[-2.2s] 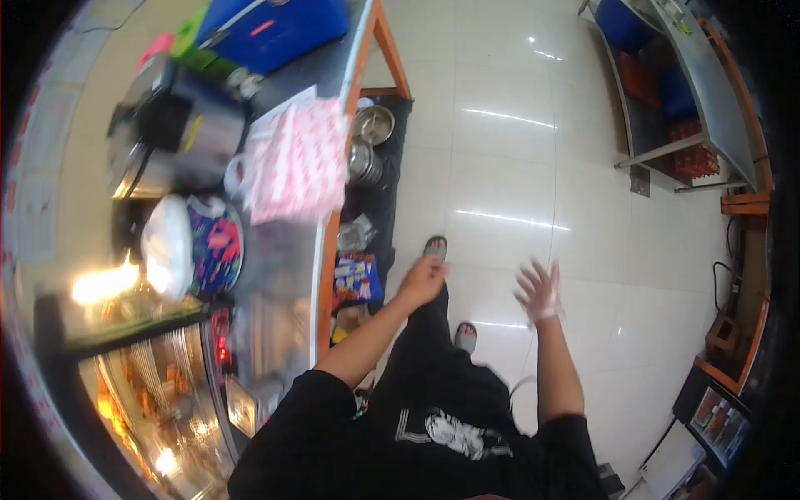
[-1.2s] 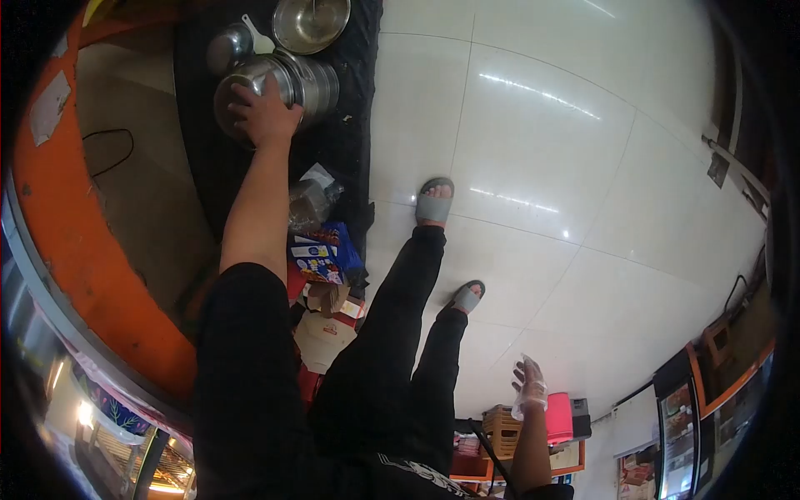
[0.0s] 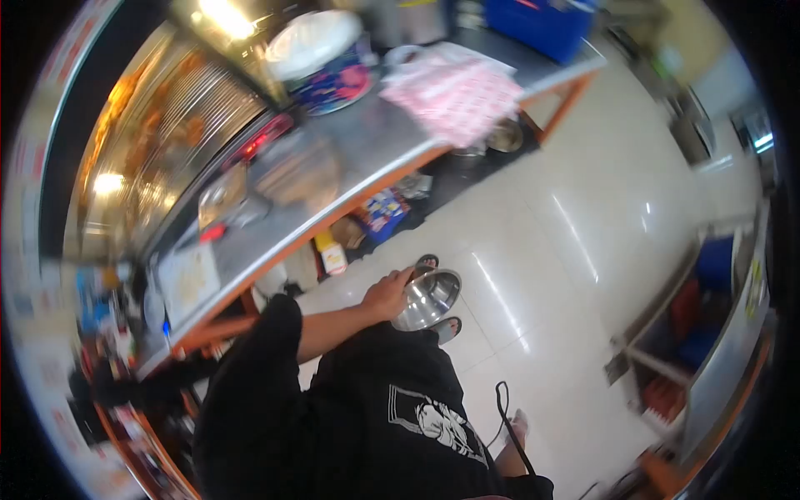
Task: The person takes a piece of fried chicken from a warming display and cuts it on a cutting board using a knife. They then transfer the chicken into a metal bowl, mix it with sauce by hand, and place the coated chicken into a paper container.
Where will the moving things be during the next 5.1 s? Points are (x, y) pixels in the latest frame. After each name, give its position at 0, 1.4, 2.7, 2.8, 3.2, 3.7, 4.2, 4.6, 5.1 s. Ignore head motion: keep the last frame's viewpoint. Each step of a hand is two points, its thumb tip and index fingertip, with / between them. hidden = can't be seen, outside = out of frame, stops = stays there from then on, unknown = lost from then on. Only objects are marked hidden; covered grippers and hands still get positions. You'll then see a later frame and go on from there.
steel mixing bowl: (426, 299) (192, 280) (192, 280) (192, 280) (192, 319) (192, 410) (129, 355) (126, 319) (126, 318)
fried chicken fillet: hidden hidden (132, 129) (148, 143) (160, 295) (183, 295) (186, 282) stops
red-handled knife: (200, 239) (200, 239) (200, 239) (200, 239) (200, 239) (200, 239) (197, 240) (212, 241) (213, 264)
left hand: (402, 292)/(410, 264) (236, 380)/(238, 381) (260, 371)/(262, 370) (202, 325)/(207, 322) (198, 345)/(204, 342) (206, 421)/(211, 417) (140, 368)/(143, 365) (131, 329)/(136, 329) (159, 315)/(151, 303)
right hand: (518, 410)/(514, 409) (146, 145)/(135, 129) (125, 135)/(125, 113) (133, 140)/(144, 134) (147, 291)/(156, 288) (177, 297)/(184, 288) (191, 248)/(187, 233) (214, 243)/(218, 239) (212, 299)/(221, 291)

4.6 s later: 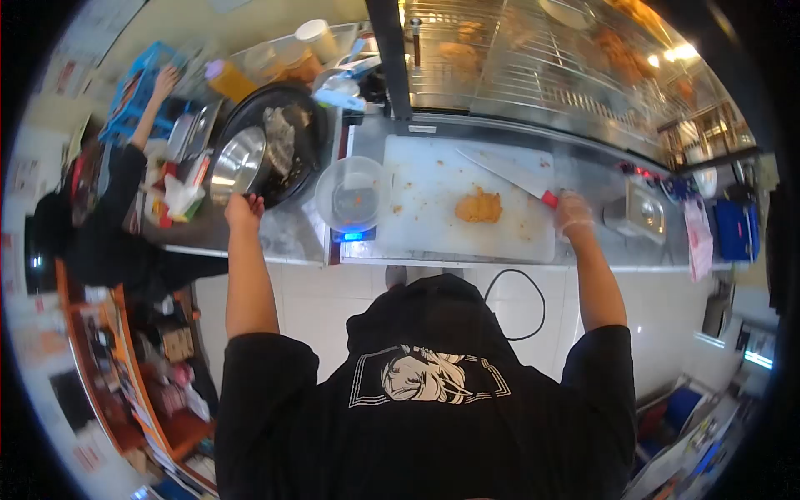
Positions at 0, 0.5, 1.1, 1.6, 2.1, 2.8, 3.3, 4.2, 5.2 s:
red-handled knife: (515, 179) (524, 214) (483, 210) (479, 219) (477, 204) (484, 203) (480, 201) (487, 198) (457, 220)
left hand: (237, 188)/(247, 192) (431, 233)/(422, 201) (475, 227)/(453, 211) (456, 174)/(451, 185) (460, 160)/(456, 174) (466, 162)/(461, 176) (464, 157)/(458, 167) (469, 157)/(464, 170) (441, 175)/(436, 189)
right hand: (564, 206)/(563, 203) (542, 267)/(551, 264) (508, 253)/(513, 265) (501, 244)/(505, 260) (500, 240)/(502, 259) (509, 235)/(514, 252) (500, 228)/(503, 243) (511, 232)/(512, 248) (480, 258)/(481, 274)

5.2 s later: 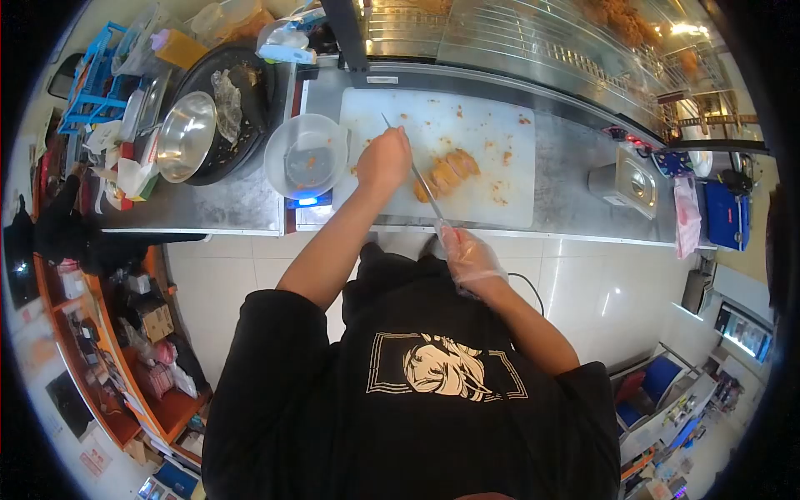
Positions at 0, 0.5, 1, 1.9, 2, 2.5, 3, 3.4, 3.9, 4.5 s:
fried chicken fillet: (446, 174) (446, 174) (446, 174) (458, 176) (461, 176) (468, 198) (450, 187) (456, 189) stops
red-handled knife: (421, 181) (421, 186) (432, 163) (486, 194) (490, 193) (498, 202) (485, 187) (482, 182) (485, 187) (489, 187)
left hand: (402, 131)/(398, 147) (393, 141)/(391, 155) (407, 174)/(394, 172) (479, 201)/(446, 154) (481, 194)/(453, 153) (469, 224)/(481, 191) (476, 226)/(479, 210) (478, 217)/(476, 207) (431, 206)/(429, 188) (477, 223)/(453, 177)
right hand: (446, 227)/(448, 243) (447, 222)/(456, 237) (469, 212)/(473, 227) (516, 237)/(521, 250) (519, 236)/(520, 249) (531, 246)/(529, 255) (523, 220)/(524, 224) (522, 216)/(519, 219) (527, 222)/(525, 226) (527, 223)/(523, 231)

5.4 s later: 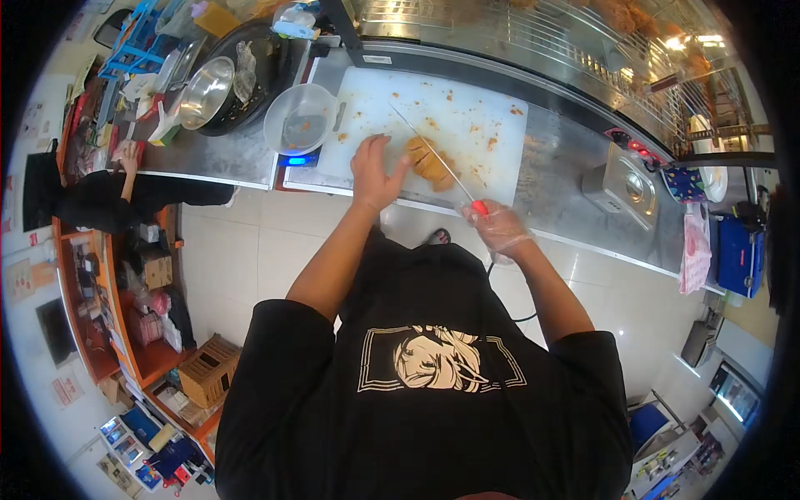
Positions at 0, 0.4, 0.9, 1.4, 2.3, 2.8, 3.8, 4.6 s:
fried chicken fillet: (431, 164) (431, 164) (431, 164) (430, 164) (430, 162) (430, 162) (418, 152) (446, 167)
red-handled knife: (441, 160) (434, 159) (451, 156) (448, 156) (436, 170) (426, 165) (480, 129) (480, 129)
left hand: (407, 160)/(388, 138) (395, 125)/(394, 129) (403, 166)/(397, 142) (409, 169)/(404, 149) (394, 118)/(390, 129) (380, 123)/(378, 130) (324, 348)/(317, 360) (302, 303)/(296, 316)
right hand: (464, 208)/(475, 216) (461, 205)/(466, 219) (483, 184)/(496, 195) (481, 179)/(492, 187) (467, 202)/(471, 216) (446, 183)/(456, 212) (441, 208)/(403, 171) (429, 163)/(431, 146)

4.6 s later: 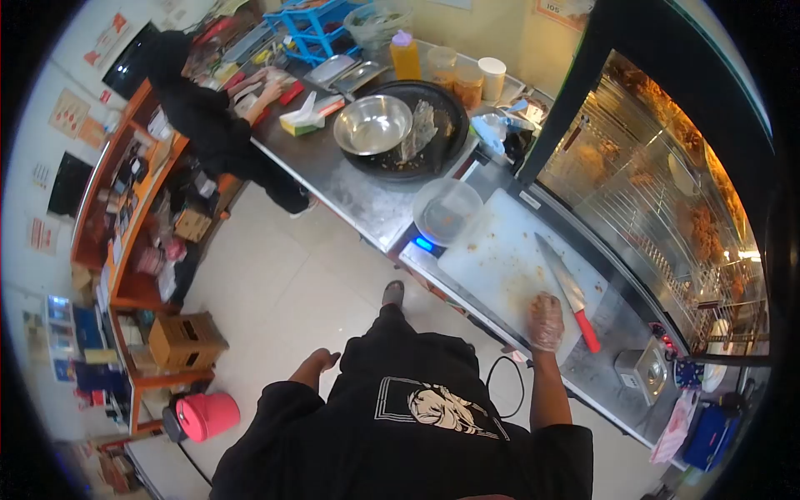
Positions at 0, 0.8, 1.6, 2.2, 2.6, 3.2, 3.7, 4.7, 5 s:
fried chicken fillet: (538, 312) (543, 306) (368, 135) stops
rectangular steel lid: (654, 370) (654, 370) (654, 370) (650, 362) (654, 362) (558, 316) stops
rectangular steel sauce container: (639, 369) (639, 369) (639, 369) (639, 369) (639, 369) (639, 369) (648, 363) (513, 264) (507, 267)
metal sauce ladle: hidden hidden hidden hidden hidden (667, 381) (625, 347) (515, 270) (511, 269)
left hand: (341, 353)/(326, 360) (277, 279)/(268, 295) (298, 281)/(293, 289) (358, 281)/(351, 283) (406, 343)/(391, 344) (382, 347)/(377, 341) (409, 346)/(394, 348) (503, 298)/(499, 305) (500, 302)/(502, 306)
right hand: (531, 306)/(540, 295) (562, 288)/(554, 291) (364, 122)/(367, 109) (657, 362)/(661, 361) (666, 365)/(667, 364) (610, 348)/(622, 335) (647, 384)/(674, 342) (526, 289)/(539, 299) (512, 291)/(518, 296)

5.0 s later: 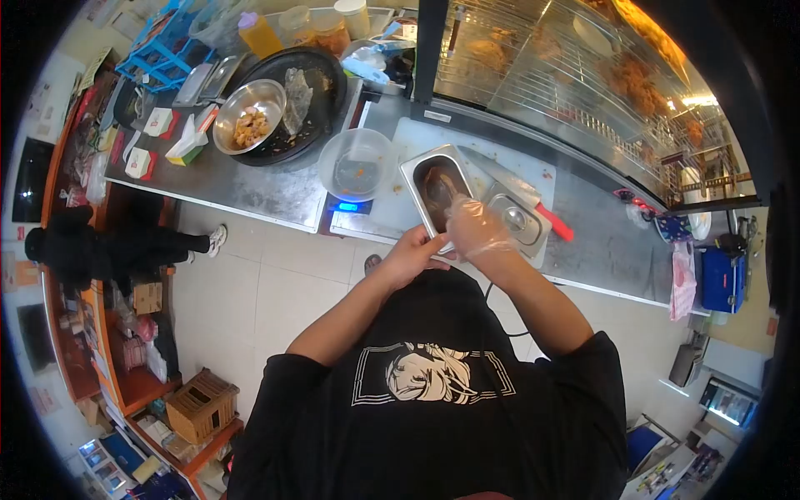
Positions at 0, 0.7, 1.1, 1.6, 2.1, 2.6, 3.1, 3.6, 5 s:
steel mixing bowl: (249, 117) (249, 117) (249, 117) (249, 117) (249, 117) (249, 117) (250, 116) (239, 119) (422, 189)
fried chicken fillet: (250, 127) (250, 127) (250, 127) (250, 127) (250, 127) (250, 127) (250, 126) (239, 130) (413, 202)
rectangular steel sauce container: (440, 194) (450, 213) (456, 221) (459, 216) (460, 198) (449, 187) (449, 187) (449, 187) hidden
metal sauce ladle: (445, 194) (461, 220) (467, 224) (481, 235) (478, 215) (472, 203) (482, 215) (475, 205) (443, 186)
left hand: (447, 234)/(452, 237) (446, 255)/(452, 253) (453, 260)/(455, 256) (454, 253)/(460, 248) (451, 232)/(457, 226) (385, 195)/(387, 209) (240, 134)/(255, 142) (221, 150)/(232, 149) (373, 208)/(379, 209)
right hand: (454, 218)/(463, 220) (490, 254)/(486, 244) (496, 248)/(495, 240) (517, 253)/(515, 254) (507, 237)/(501, 244) (499, 234)/(497, 238) (489, 241)/(488, 249) (488, 246)/(489, 254) (496, 225)/(489, 212)

